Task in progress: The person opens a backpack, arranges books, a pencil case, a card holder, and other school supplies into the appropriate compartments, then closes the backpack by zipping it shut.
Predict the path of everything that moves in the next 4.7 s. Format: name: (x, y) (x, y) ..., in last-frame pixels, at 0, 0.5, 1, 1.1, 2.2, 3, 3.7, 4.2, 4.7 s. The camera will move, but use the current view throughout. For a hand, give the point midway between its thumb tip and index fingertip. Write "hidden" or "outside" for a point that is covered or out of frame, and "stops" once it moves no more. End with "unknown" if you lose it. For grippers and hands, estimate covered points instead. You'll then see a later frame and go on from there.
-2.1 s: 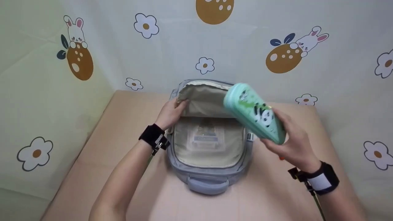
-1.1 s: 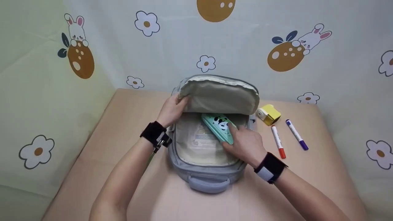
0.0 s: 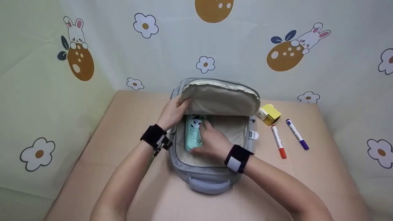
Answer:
yellow pencil sharpener: (269, 115) (269, 115) (269, 115) (267, 114) (267, 112) (278, 91) (242, 119) (227, 131) (221, 132)
right hand: (193, 138) (212, 142) (266, 121) (270, 119) (267, 120) (278, 96) (248, 125) (230, 134) (223, 133)

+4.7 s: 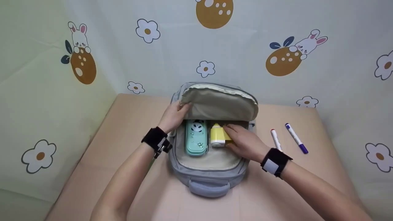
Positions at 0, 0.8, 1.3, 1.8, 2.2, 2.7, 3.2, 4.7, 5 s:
left hand: (189, 102) (189, 104) (189, 104) (188, 107) (187, 116) (187, 135) (185, 158) (185, 167) (182, 168)
right hand: (223, 137) (219, 135) (254, 111) (252, 115) (252, 121) (251, 137) (245, 154) (238, 170) (238, 170)

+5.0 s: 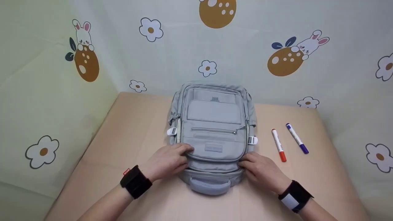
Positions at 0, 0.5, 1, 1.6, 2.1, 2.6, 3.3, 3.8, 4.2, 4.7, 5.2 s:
left hand: (183, 166) (186, 140) (174, 117) (177, 118) (174, 118) (172, 120) (172, 132) (173, 135) (173, 136) (172, 136) (172, 140)
right hand: (239, 169) (239, 167) (232, 149) (195, 125) (183, 128) (182, 130) unknown

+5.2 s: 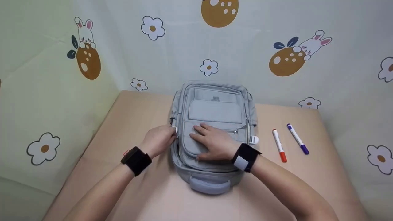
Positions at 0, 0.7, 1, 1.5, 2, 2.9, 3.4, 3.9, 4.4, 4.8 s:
left hand: (172, 139) (173, 153) (174, 153) (173, 153) (171, 155) (177, 166) (177, 165) (178, 165) (187, 169) (204, 171)
right hand: (191, 148) (191, 148) (192, 148) (205, 157) (214, 157) (214, 157) (221, 158) (234, 160) (232, 160) unknown

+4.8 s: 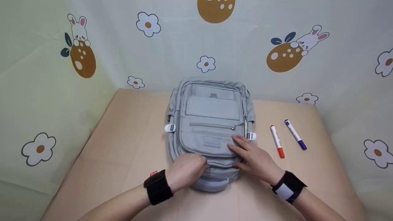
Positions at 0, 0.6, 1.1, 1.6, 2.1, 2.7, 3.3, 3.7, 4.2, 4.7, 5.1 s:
left hand: (202, 168) (193, 165) (181, 160) (181, 158) (180, 158) (182, 158) (184, 159) (193, 162) (202, 164) stops

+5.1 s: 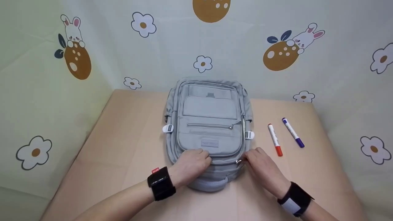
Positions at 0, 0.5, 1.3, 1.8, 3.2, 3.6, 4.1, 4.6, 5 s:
left hand: (202, 164) (203, 164) (221, 165) (219, 164) (236, 157) (233, 159) (232, 161) (232, 160) (235, 158)
right hand: (240, 162) (237, 165) (239, 164) (247, 152) (247, 151) (248, 147) (248, 131) stops

